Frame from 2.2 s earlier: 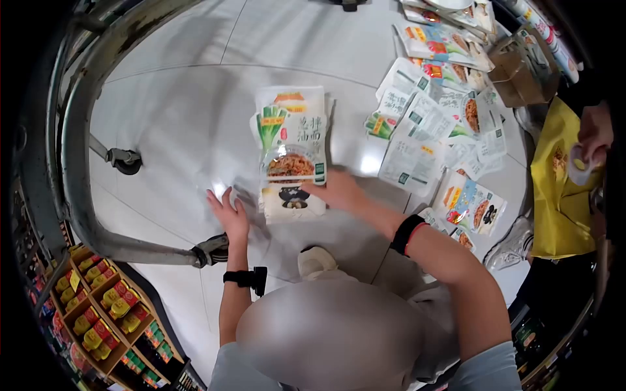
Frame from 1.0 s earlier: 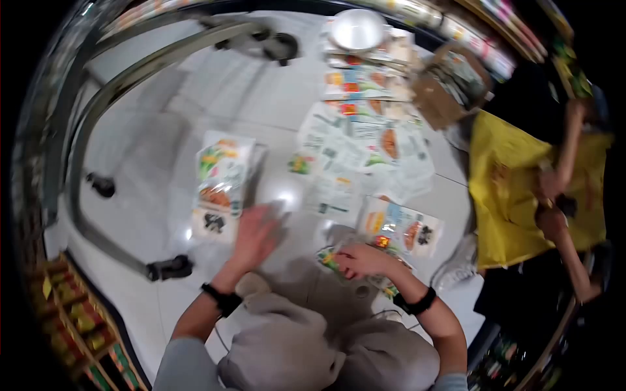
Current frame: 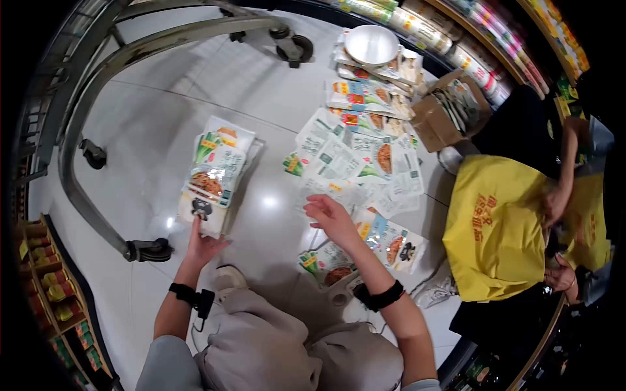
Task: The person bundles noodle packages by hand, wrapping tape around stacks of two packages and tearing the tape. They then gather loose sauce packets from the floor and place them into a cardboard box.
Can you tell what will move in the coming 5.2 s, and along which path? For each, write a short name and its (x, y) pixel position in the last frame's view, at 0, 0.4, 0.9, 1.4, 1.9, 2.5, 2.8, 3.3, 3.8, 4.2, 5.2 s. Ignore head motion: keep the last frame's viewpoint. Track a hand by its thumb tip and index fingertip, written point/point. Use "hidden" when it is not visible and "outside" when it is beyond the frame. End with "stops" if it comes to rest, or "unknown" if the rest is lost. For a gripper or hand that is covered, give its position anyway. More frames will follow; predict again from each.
taped noodle bundle with green sauce packet: (215, 176) (217, 171) (223, 126) (218, 107) stops
noodle bundle with white bowl on top: (372, 45) (372, 45) (372, 45) (372, 45) (372, 45) (372, 45) (374, 43) (375, 44) (385, 49) stops
left hand: (196, 216)/(212, 218) (196, 206)/(216, 208) (201, 149)/(219, 153) (231, 179)/(231, 182) (321, 136)/(311, 121) (335, 87)/(318, 90) (359, 51)/(348, 42) (354, 74)/(362, 60) (377, 80)/(386, 70) (365, 71)/(371, 72) (338, 97)/(350, 90)
right hand: (305, 210)/(304, 202) (216, 180)/(243, 169) (223, 126)/(248, 120) (360, 266)/(358, 253) (345, 376)/(344, 372) (413, 220)/(412, 216) (370, 193)/(371, 189) (363, 182)/(364, 179) (365, 180)/(365, 177) (368, 186)/(368, 184) (364, 170)/(366, 167)

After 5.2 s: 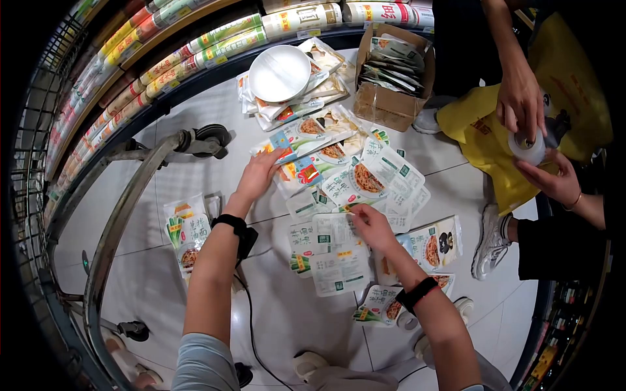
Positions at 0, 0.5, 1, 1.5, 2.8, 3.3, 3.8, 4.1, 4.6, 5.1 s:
blue and white noodle package: (307, 134) (330, 187) (361, 241) (439, 323) (392, 355) (397, 362) (397, 370) (360, 369) (320, 355) (332, 347)
blue and white noodle package: (321, 161) (321, 161) (321, 161) (310, 146) (318, 354) (323, 335) (338, 306) stops
left hand: (277, 163)/(282, 147) (293, 221)/(304, 203) (276, 179)/(283, 188) (278, 161)/(276, 155) (279, 357)/(273, 357) (287, 349)/(276, 341) (359, 379)/(345, 373) (306, 379)/(299, 370) (303, 365)/(287, 363) (339, 359)/(326, 355)
right hand: (353, 216)/(353, 209) (358, 185)/(348, 185) (393, 249)/(397, 230) (456, 343)/(464, 315) (412, 352)/(405, 343) (424, 347)/(420, 339) (429, 352)/(419, 350) (408, 357)/(396, 350) (371, 349)/(369, 339) (362, 347)/(363, 333)

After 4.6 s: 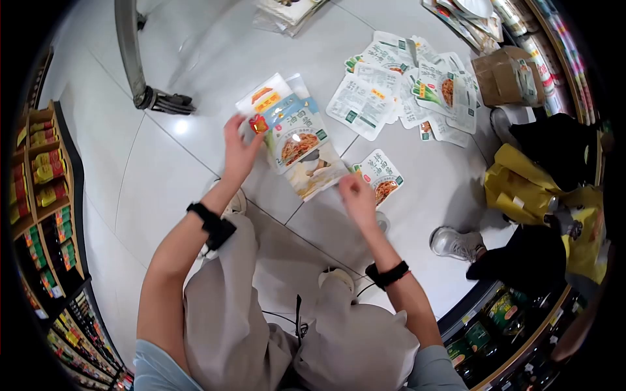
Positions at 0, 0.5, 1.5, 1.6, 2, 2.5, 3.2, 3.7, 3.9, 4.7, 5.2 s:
blue and white noodle package: (291, 137) (300, 150) (315, 195) stops
clear tape roll: (381, 224) (381, 224) (399, 220) (394, 214) (347, 210) (396, 229) stops
pair of green and white sauce packets: (378, 177) (378, 177) (378, 177) (378, 177) (378, 177) (377, 183) (394, 193) (325, 151) (336, 154) stops
left hand: (263, 132)/(250, 117) (286, 172)/(275, 159) (388, 222)/(397, 200) (383, 224)/(390, 198) (338, 200)/(340, 192) (367, 170)/(369, 153) (301, 132)/(293, 112) (314, 154)/(303, 121) (322, 154)/(313, 118) (326, 170)/(345, 150) (340, 177)/(361, 157)
right hand: (337, 181)/(340, 174) (321, 179)/(332, 170) (404, 216)/(396, 217) (401, 208)/(390, 207) (344, 230)/(355, 215) (386, 233)/(399, 231) (409, 191)/(410, 179) (341, 156)/(347, 152) (350, 159)/(355, 161) (348, 163)/(354, 161) (393, 240)/(400, 234)

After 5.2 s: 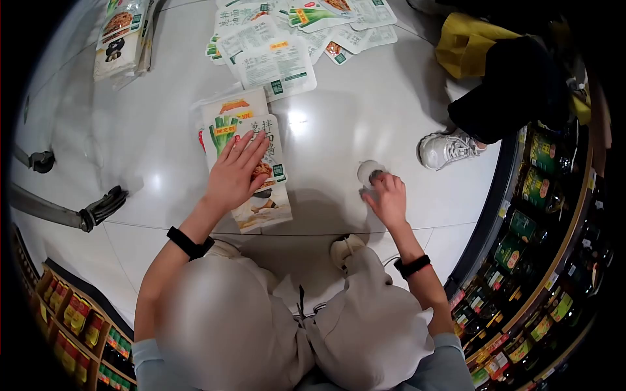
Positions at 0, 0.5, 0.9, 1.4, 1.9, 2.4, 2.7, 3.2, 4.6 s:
clear tape roll: (371, 174) (305, 207) (291, 235) (330, 177) (321, 177) (315, 140) (306, 140) (302, 137) (305, 135)
left hand: (263, 171)/(268, 138) (276, 202)/(271, 193) (196, 209)/(202, 218) (187, 189)/(197, 193) (172, 184)/(182, 190) (135, 190)/(144, 194) (161, 173)/(168, 175) (194, 159)/(194, 156) (203, 156)/(200, 161)
right hand: (372, 189)/(375, 178) (317, 225)/(316, 211) (291, 238)/(291, 227) (323, 183)/(338, 170) (331, 180)/(333, 174) (304, 140)/(321, 143) (293, 138)/(311, 140) (289, 136)/(309, 139) (295, 127)/(296, 134)

